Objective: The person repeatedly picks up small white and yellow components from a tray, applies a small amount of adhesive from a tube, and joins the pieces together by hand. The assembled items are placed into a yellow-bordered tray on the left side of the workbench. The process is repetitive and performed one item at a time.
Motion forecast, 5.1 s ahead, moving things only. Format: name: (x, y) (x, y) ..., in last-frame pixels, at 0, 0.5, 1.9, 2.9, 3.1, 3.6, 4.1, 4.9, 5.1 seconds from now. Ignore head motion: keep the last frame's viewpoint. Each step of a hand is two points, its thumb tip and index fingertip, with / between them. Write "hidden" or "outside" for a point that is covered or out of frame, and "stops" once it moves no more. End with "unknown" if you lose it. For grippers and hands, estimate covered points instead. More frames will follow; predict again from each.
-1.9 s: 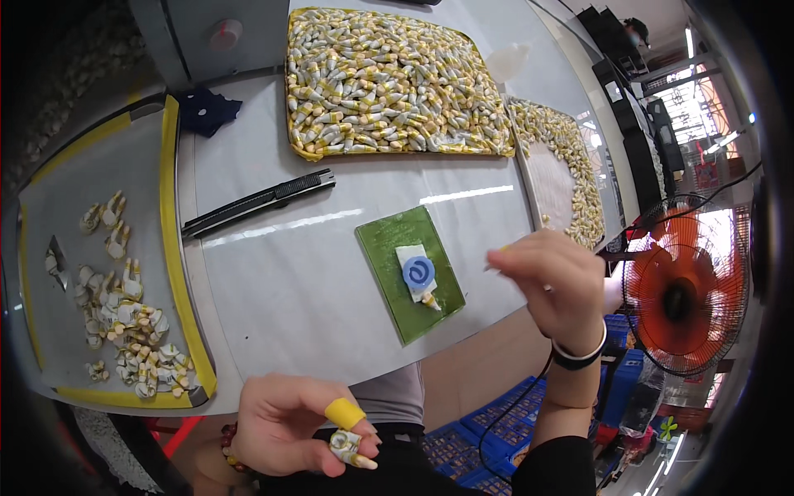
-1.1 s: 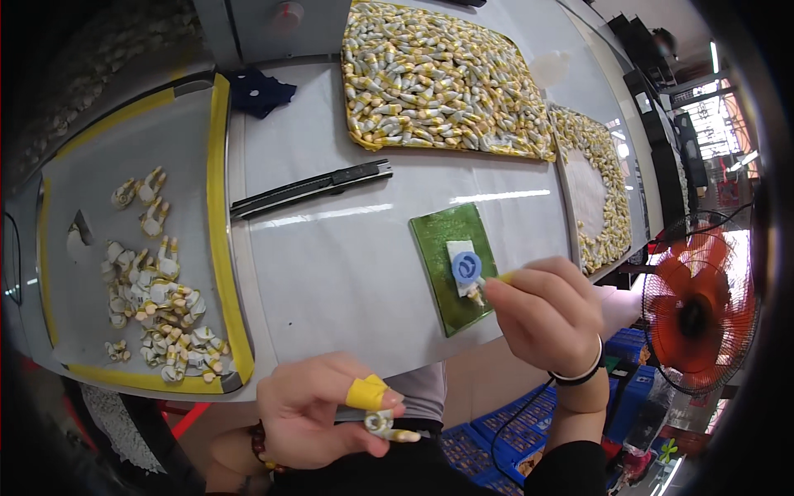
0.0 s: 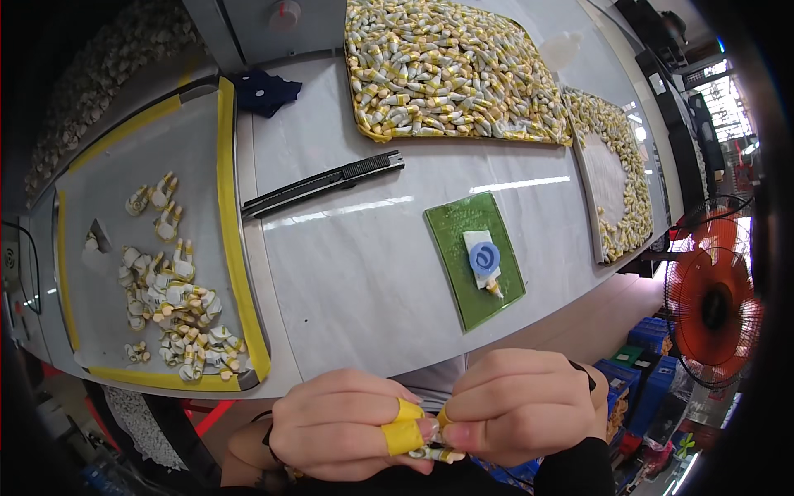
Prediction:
white and yellow figurine body: (422, 451) (404, 435) (405, 454) hidden hidden hidden hidden hidden hidden
small white and yellow figurine limb: (440, 435) (424, 442) (423, 465) hidden hidden hidden hidden hidden hidden
white and yellow figurine body: hidden hidden hidden hidden hidden hidden hidden (392, 426) (399, 409)
left hand: (429, 453)/(421, 434) (423, 456)/(420, 407) (395, 456)/(392, 426) (101, 156)/(106, 106) (163, 75)/(166, 48) (160, 51)/(158, 40) (175, 468)/(234, 449) (366, 442)/(408, 402) (371, 424)/(415, 388)
right hand: (440, 428)/(461, 430) (440, 452)/(455, 438) (438, 447)/(436, 443) (464, 417)/(462, 418) (465, 416)/(462, 418) (586, 289)/(595, 280) (533, 128)/(534, 123) (528, 284)/(511, 259) (522, 288)/(506, 263)

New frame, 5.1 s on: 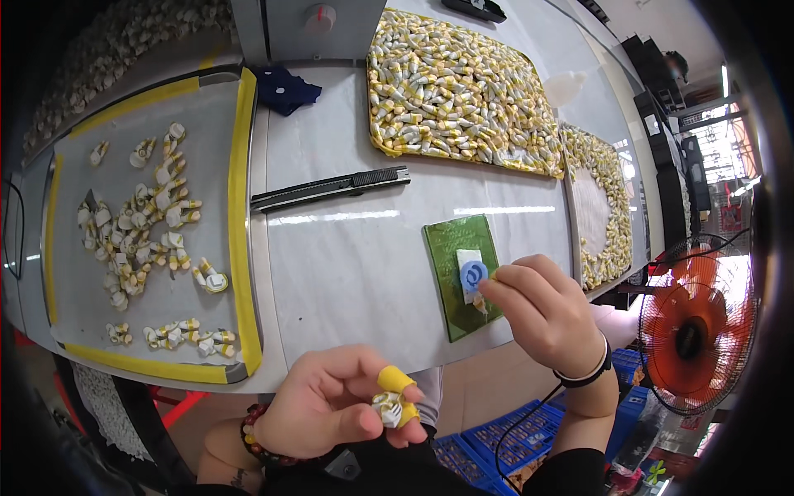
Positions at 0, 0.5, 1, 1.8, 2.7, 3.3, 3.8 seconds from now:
white and yellow figurine body: (391, 409) (424, 413) (430, 428) (432, 423) (381, 434) (393, 440) (383, 434)
small white and yellow figurine limb: (478, 296) (463, 401) (459, 414) (452, 436) (390, 453) (406, 461) (398, 455)
left hand: (368, 421)/(403, 392) (404, 396)/(431, 406) (415, 402)/(444, 419) (428, 451)/(428, 405) (371, 461)/(392, 408) (385, 475)/(404, 421) (375, 464)/(396, 411)
right hand: (505, 306)/(493, 281) (485, 393)/(483, 379) (461, 416)/(452, 413) (469, 432)/(464, 423) (600, 193)/(603, 186) (504, 295)/(505, 278) (507, 307)/(498, 285)

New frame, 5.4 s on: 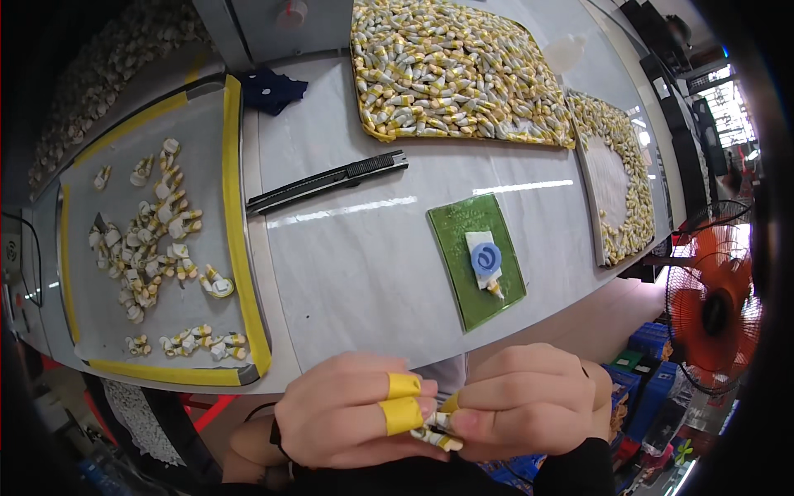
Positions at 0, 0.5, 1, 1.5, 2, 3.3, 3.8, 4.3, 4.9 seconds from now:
white and yellow figurine body: (426, 433) (415, 435) (418, 440) (424, 446) (267, 401) hidden hidden hidden hidden
small white and yellow figurine limb: (445, 443) (425, 459) (430, 464) (442, 469) (289, 417) hidden hidden hidden hidden
small white and yellow figurine limb: (442, 420) (416, 445) (431, 449) (442, 457) (287, 402) hidden hidden hidden hidden
left hand: (434, 439)/(425, 412) (405, 459)/(424, 408) (411, 454)/(416, 414) (428, 457)/(428, 425) (276, 422)/(252, 385) (155, 339)/(211, 351) (397, 420)/(457, 394) (419, 448)/(469, 410) (419, 479)/(450, 454)
right hand: (442, 428)/(454, 419) (440, 436)/(439, 423) (433, 444)/(445, 437) (442, 430)/(445, 441) (448, 423)/(474, 418) (556, 124)/(557, 111) unknown

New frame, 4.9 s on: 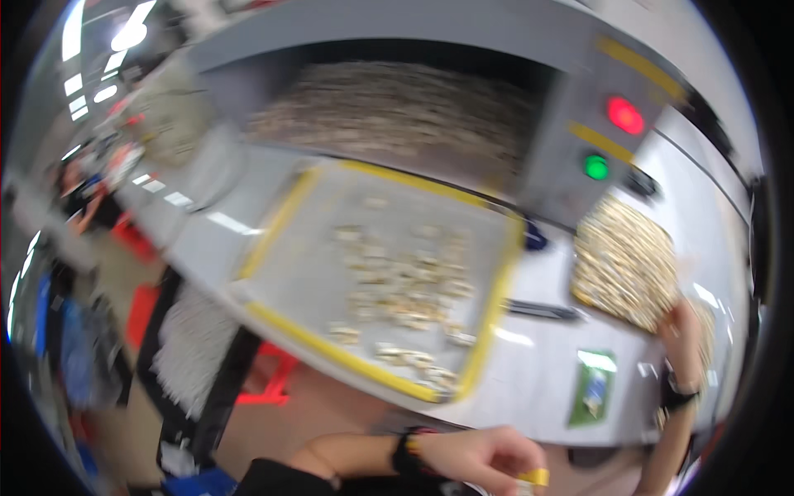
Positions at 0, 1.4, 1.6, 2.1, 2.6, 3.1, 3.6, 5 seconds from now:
white and yellow figurine body: (525, 489) (532, 450) (534, 447) (540, 453) (543, 456) (540, 461) (513, 460) (512, 466)
small white and yellow figurine limb: hidden (590, 398) (587, 403) (557, 446) (556, 454) (555, 462) (520, 471) (518, 479)
left hand: outside/(531, 490) (528, 447)/(532, 450) (532, 438)/(534, 448) (537, 440)/(538, 453) (542, 443)/(543, 455) (537, 475)/(547, 448) (512, 478)/(518, 448) (498, 484)/(527, 456)
right hand: (664, 321)/(667, 312) (603, 407)/(603, 394) (603, 411)/(599, 396) (568, 447)/(571, 439) (555, 455)/(560, 445) (564, 464)/(569, 456) (714, 346)/(718, 336) (611, 406)/(611, 395)

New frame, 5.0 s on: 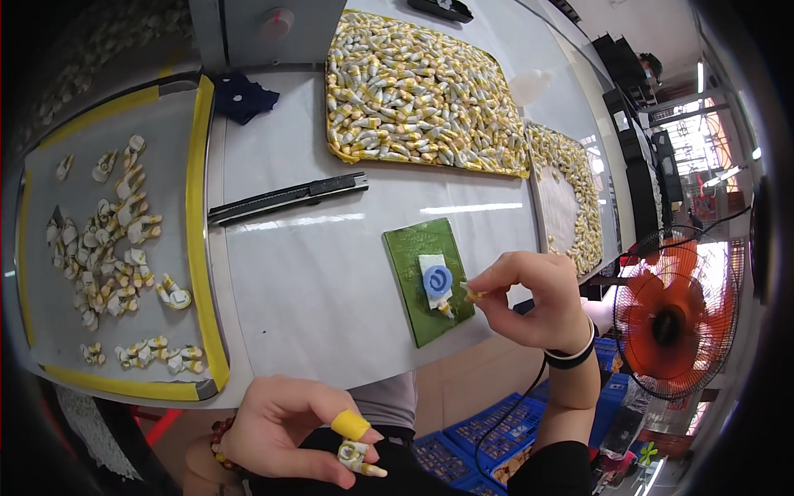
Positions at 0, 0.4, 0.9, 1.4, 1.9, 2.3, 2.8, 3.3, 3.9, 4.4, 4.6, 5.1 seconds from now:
white and yellow figurine body: (352, 455) (361, 457) (381, 453) (380, 459) (381, 448) (369, 437) (380, 446) (382, 444) (382, 450) (145, 348) stops
small white and yellow figurine limb: (373, 471) (379, 472) (404, 460) (405, 465) (405, 455) (383, 454) (398, 466) (396, 461) (393, 472) hidden hidden hidden
small white and yellow figurine limb: (469, 291) (445, 299) (435, 417) (391, 446) (396, 433) (363, 444) (383, 451) (386, 441) (391, 454) hidden hidden hidden
white and yellow figurine body: hidden hidden hidden hidden hidden hidden hidden hidden hidden (72, 87) (88, 83) (77, 84)
left hand: (350, 482)/(366, 436) (356, 481)/(373, 432) (382, 461)/(378, 428) (389, 463)/(377, 439) (387, 446)/(374, 424) (375, 458)/(371, 415) (379, 464)/(382, 448) (376, 471)/(384, 431) (364, 479)/(360, 446) (70, 103)/(73, 78) (82, 99)/(85, 78) (87, 96)/(86, 82)
right hand: (484, 297)/(477, 285) (472, 301)/(460, 289) (438, 405)/(452, 404) (399, 441)/(419, 439) (399, 437)/(415, 433) (407, 433)/(404, 422) (392, 456)/(395, 443) (407, 454)/(402, 434) (393, 476)/(394, 449) (437, 437)/(455, 405) (491, 400)/(503, 381) (558, 279)/(573, 268)

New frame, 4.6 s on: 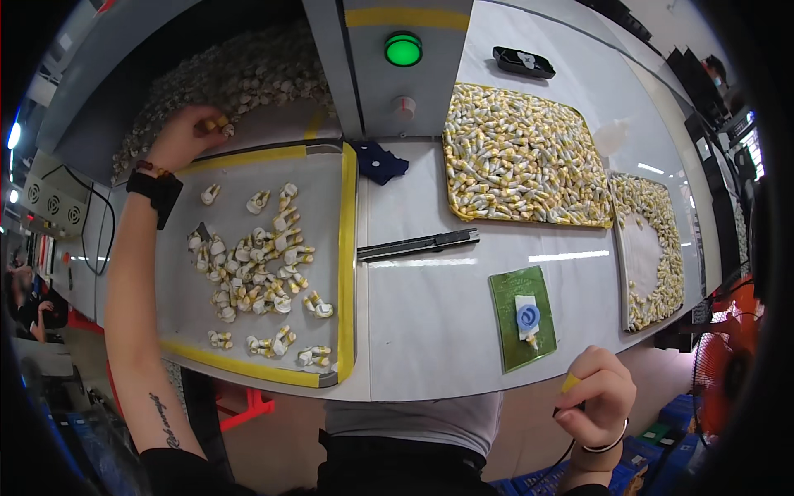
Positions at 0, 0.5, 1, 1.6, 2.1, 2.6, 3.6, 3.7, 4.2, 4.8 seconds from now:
white and yellow figurine body: (223, 126) (215, 127) (265, 225) (430, 437) (432, 435) (436, 416) (463, 421) (465, 426) (472, 415) (452, 429)
small white and yellow figurine limb: hidden hidden hidden hidden (572, 203) (547, 326) (469, 407) (472, 410) (486, 418) (466, 443)
left hand: (219, 139)/(220, 122) (228, 139)/(223, 126) outside/(402, 485) (406, 456)/(448, 426) (412, 458)/(449, 421) (417, 422)/(449, 408) (447, 403)/(459, 419) (453, 411)/(464, 424) (469, 434)/(477, 403) (459, 449)/(453, 408)
right hand: (551, 417)/(565, 404) (619, 317)/(631, 307) (581, 215)/(578, 205) (580, 208)/(582, 203) (582, 204)/(583, 195) (563, 331)/(555, 320) (484, 404)/(479, 403) (483, 418)/(475, 409) (494, 425)/(491, 409) (689, 289)/(692, 279)

